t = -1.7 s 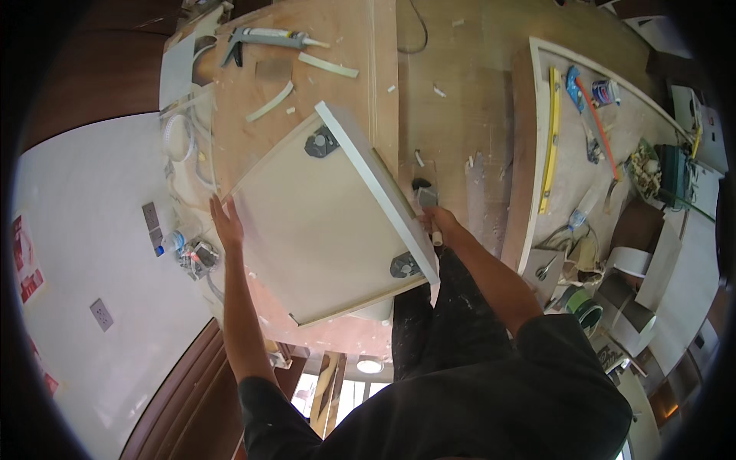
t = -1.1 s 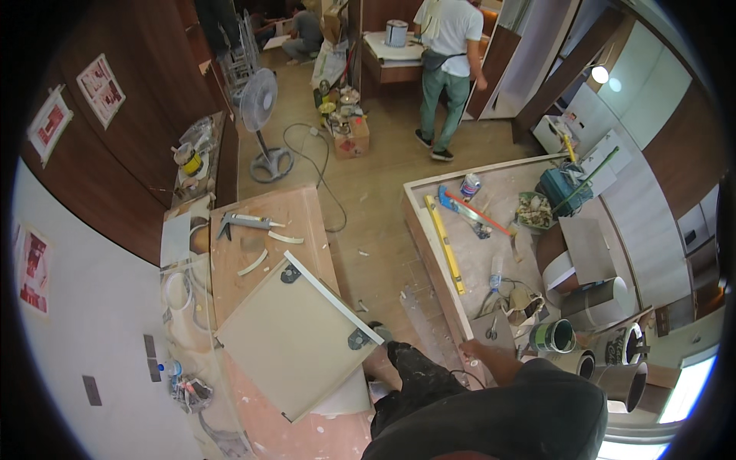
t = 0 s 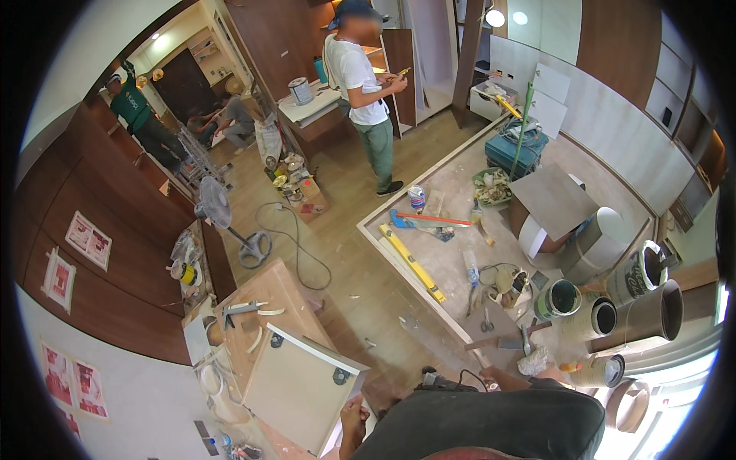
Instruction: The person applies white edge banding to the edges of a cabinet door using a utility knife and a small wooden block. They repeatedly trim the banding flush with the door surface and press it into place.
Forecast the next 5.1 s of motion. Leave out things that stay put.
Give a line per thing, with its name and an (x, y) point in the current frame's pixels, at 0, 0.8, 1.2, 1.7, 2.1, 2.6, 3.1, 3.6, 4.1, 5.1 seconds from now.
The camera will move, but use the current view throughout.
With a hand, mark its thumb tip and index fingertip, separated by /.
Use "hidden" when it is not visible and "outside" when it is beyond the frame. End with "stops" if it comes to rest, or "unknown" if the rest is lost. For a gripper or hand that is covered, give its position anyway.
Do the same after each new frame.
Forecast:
metal file with wooden handle: hidden (452, 354) (377, 363) (339, 375) (343, 378) stops
left hand: (361, 396)/(363, 396) (304, 373)/(303, 373) (285, 347)/(284, 345) (321, 333)/(319, 330) (342, 340)/(342, 339) (337, 340)/(341, 338) (341, 340)/(341, 336) (338, 337)/(338, 334) (360, 369)/(360, 371) (361, 393)/(368, 385)
right hand: (477, 375)/(481, 378) (454, 375)/(454, 369) (378, 366)/(385, 374) (340, 380)/(348, 392) (343, 381)/(351, 395) (344, 387)/(352, 399) (344, 387)/(353, 400) (345, 386)/(354, 398) (347, 390)/(355, 401) (355, 403)/(359, 402)

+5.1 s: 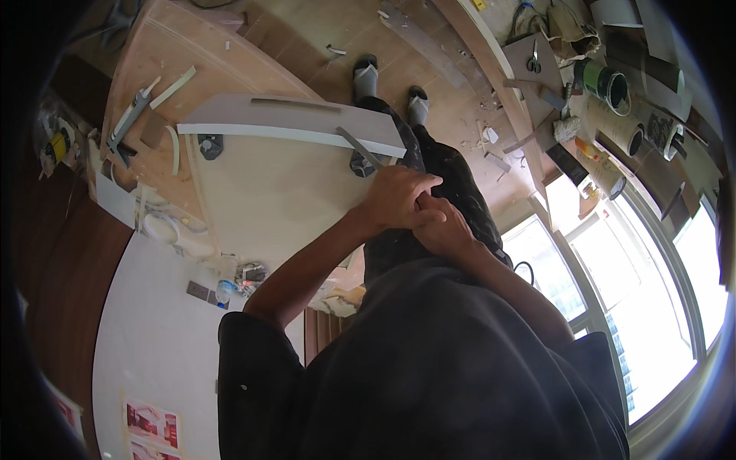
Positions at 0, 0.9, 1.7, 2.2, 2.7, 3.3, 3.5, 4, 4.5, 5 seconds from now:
metal file with wooden handle: (385, 171) (383, 161) (385, 160) (390, 166) (390, 163) (401, 159) (393, 160) (390, 165) (389, 162) (395, 160)
left hand: (445, 216)/(435, 181) (439, 187)/(428, 185) (431, 175)/(421, 176) (437, 178)/(425, 181) (436, 173)/(427, 175) (466, 188)/(441, 180) (455, 190)/(432, 179) (447, 220)/(433, 184) (444, 210)/(430, 178) (447, 212)/(431, 181)
right hand: (415, 214)/(413, 204) (414, 204)/(412, 199) (409, 197)/(412, 195) (416, 205)/(415, 204) (417, 199)/(421, 196) (429, 204)/(423, 195) (422, 198)/(421, 193) (420, 208)/(425, 207) stops

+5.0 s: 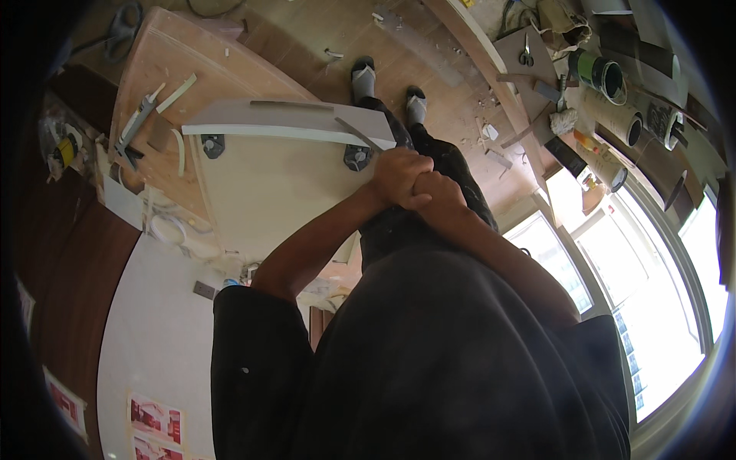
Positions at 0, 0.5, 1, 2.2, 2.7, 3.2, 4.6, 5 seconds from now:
metal file with wooden handle: (385, 154) (391, 154) (393, 154) (441, 159) (502, 172) (432, 161) (377, 160) (379, 144)
left hand: (436, 201)/(421, 172) (443, 203)/(429, 173) (445, 202)/(432, 173) (486, 215)/(478, 182) (368, 150)/(364, 134) (280, 92)/(274, 89) (294, 95)/(294, 97) (294, 92)/(294, 98)
right hand: (417, 197)/(421, 196) (423, 197)/(427, 197) (425, 195)/(430, 195) (462, 204)/(464, 201) (499, 189)/(502, 196) (446, 184)/(445, 180) (399, 181)/(398, 168) (397, 163)/(397, 153)

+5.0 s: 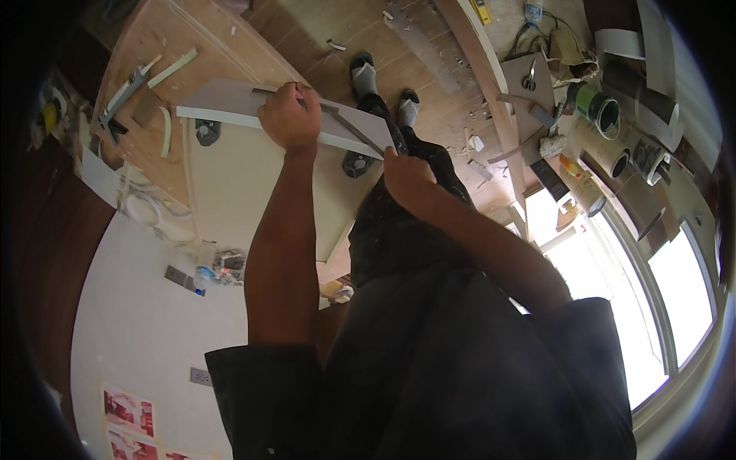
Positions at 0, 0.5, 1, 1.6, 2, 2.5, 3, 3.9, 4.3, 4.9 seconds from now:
white-fronted wooden drawer: (279, 164) (280, 163) (280, 167) (281, 161) (276, 170) (275, 173) (278, 178) (269, 181) (280, 174) (284, 169)
metal file with wooden handle: (379, 152) (383, 170) (384, 172) (382, 157) (387, 155) (399, 154) (398, 150) (449, 133) (471, 125) (406, 159)
left hand: (302, 87)/(300, 93) (302, 85)/(299, 92) (302, 86)/(300, 97) (304, 83)/(302, 93) (309, 82)/(306, 92) (312, 78)/(309, 85) (300, 76)/(299, 84) (307, 77)/(307, 84) (347, 101)/(332, 105) (335, 143)/(334, 144)
right hand: (395, 174)/(396, 163) (402, 195)/(405, 189) (397, 190)/(400, 181) (399, 185)/(402, 176) (402, 178)/(405, 170) (408, 173)/(410, 165) (400, 157)/(404, 150) (456, 151)/(459, 144) (474, 137)/(475, 133) (406, 162)/(412, 160)

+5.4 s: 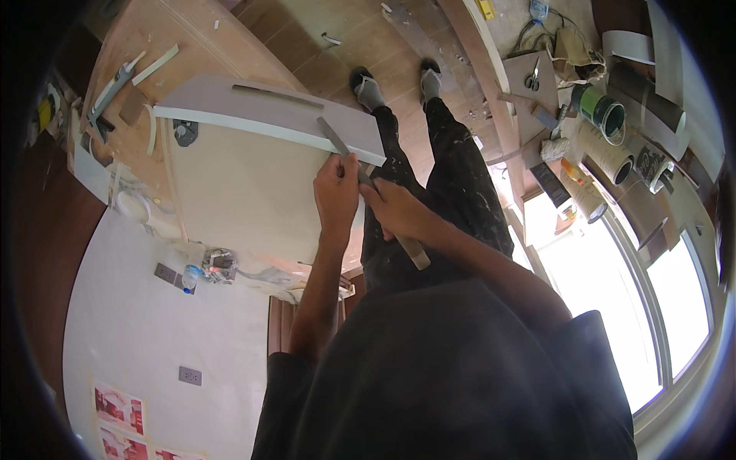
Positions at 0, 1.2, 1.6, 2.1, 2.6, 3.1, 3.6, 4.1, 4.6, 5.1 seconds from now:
metal file with wooden handle: (367, 182) (376, 173) (384, 179) (394, 185) (400, 187) (404, 190) (402, 188) (455, 172) (502, 178) (510, 148)
left hand: (354, 155)/(357, 171) (370, 153)/(389, 170) (378, 161)/(398, 178) (386, 162)/(402, 178) (393, 165)/(406, 182) (394, 166)/(406, 181) (394, 164)/(404, 180) (438, 150)/(430, 151) (321, 141)/(302, 114) (418, 190)/(413, 170)
right hand: (365, 187)/(374, 200) (375, 181)/(374, 172) (384, 187)/(382, 176) (391, 187)/(388, 175) (396, 190)/(391, 179) (400, 191)/(396, 178) (404, 191)/(398, 181) (451, 169)/(446, 181) (493, 151)/(491, 171) (491, 122)/(497, 144)

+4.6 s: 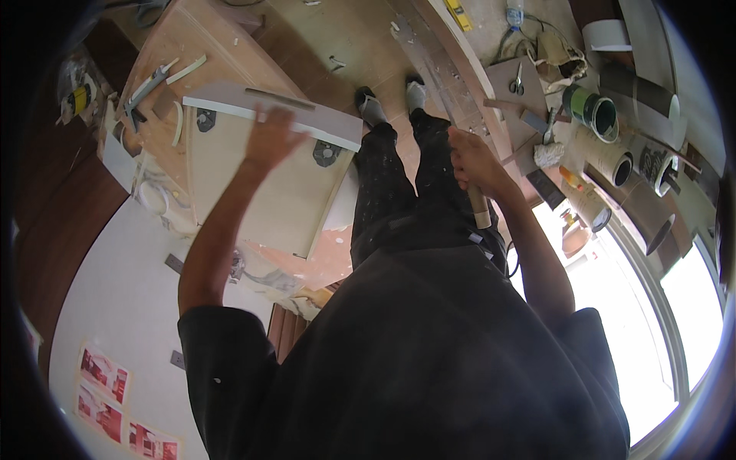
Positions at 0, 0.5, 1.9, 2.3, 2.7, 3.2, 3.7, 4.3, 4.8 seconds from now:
metal file with wooden handle: (463, 155) (468, 127) (281, 144) (282, 146) (284, 139) (292, 148) (296, 150) (311, 141) (300, 151)
left hand: (312, 136)/(298, 114) (395, 178)/(391, 161) (272, 127)/(287, 143) (272, 128)/(285, 150) (273, 121)/(287, 142) (282, 127)/(294, 149) (287, 129)/(302, 152) (297, 121)/(312, 141) (293, 136)/(308, 149)
right hand: (450, 129)/(454, 150) (446, 104)/(456, 125) (275, 144)/(291, 163) (278, 147)/(291, 171) (277, 140)/(287, 149) (285, 151)/(297, 162) (289, 151)/(302, 167) (306, 142)/(316, 162) (290, 148)/(302, 173)

